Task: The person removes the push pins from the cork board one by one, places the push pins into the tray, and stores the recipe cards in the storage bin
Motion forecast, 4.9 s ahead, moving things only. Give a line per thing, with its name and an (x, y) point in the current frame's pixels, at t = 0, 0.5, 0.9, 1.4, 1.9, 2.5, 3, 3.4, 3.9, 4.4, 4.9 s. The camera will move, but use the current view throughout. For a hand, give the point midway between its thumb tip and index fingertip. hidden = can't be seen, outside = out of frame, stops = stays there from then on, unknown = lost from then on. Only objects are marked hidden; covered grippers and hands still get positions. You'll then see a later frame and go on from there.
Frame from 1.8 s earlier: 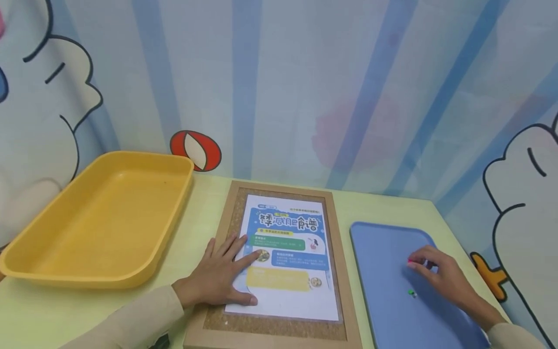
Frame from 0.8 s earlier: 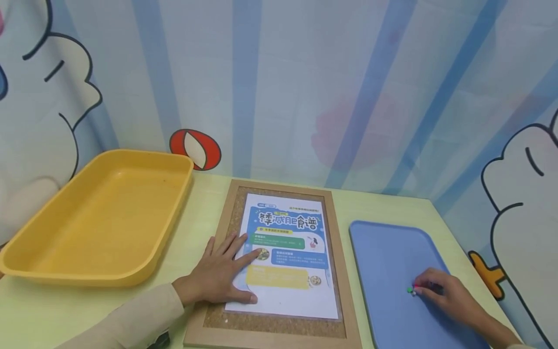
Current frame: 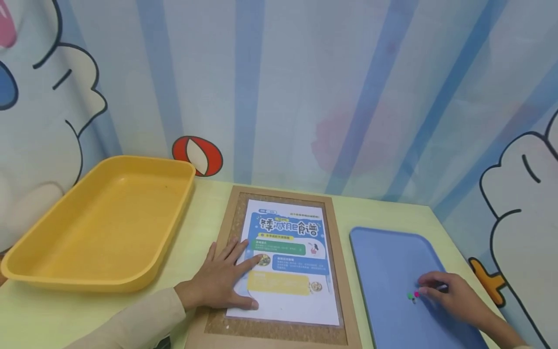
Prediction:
stack of laminated recipe cards: (285, 258) (285, 258) (285, 258) (283, 257) (285, 254) (285, 250) (283, 251) (281, 251) (283, 257) (278, 254) (260, 241)
left hand: (263, 270) (263, 259) (259, 236) (246, 223) (250, 228) (248, 231) (245, 232) (242, 230) (240, 232) (233, 231) (218, 219)
right hand: (406, 278) (384, 251) (342, 259) (320, 261) (319, 260) (317, 257) (324, 239) (325, 235) (327, 238) (322, 243) (306, 234)

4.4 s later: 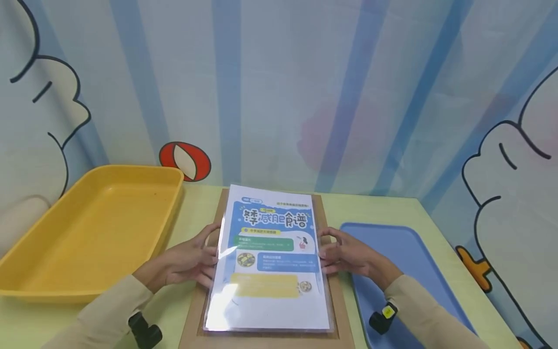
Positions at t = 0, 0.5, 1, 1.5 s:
stack of laminated recipe cards: (269, 254) (251, 242) (218, 236) hidden
left hand: (224, 234) (208, 223) (178, 217) unknown
right hand: (313, 241) (297, 232) (271, 226) unknown

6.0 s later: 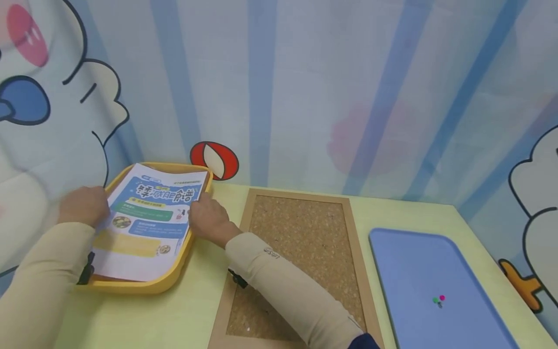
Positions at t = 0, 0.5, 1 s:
left hand: (113, 206) (123, 212) unknown

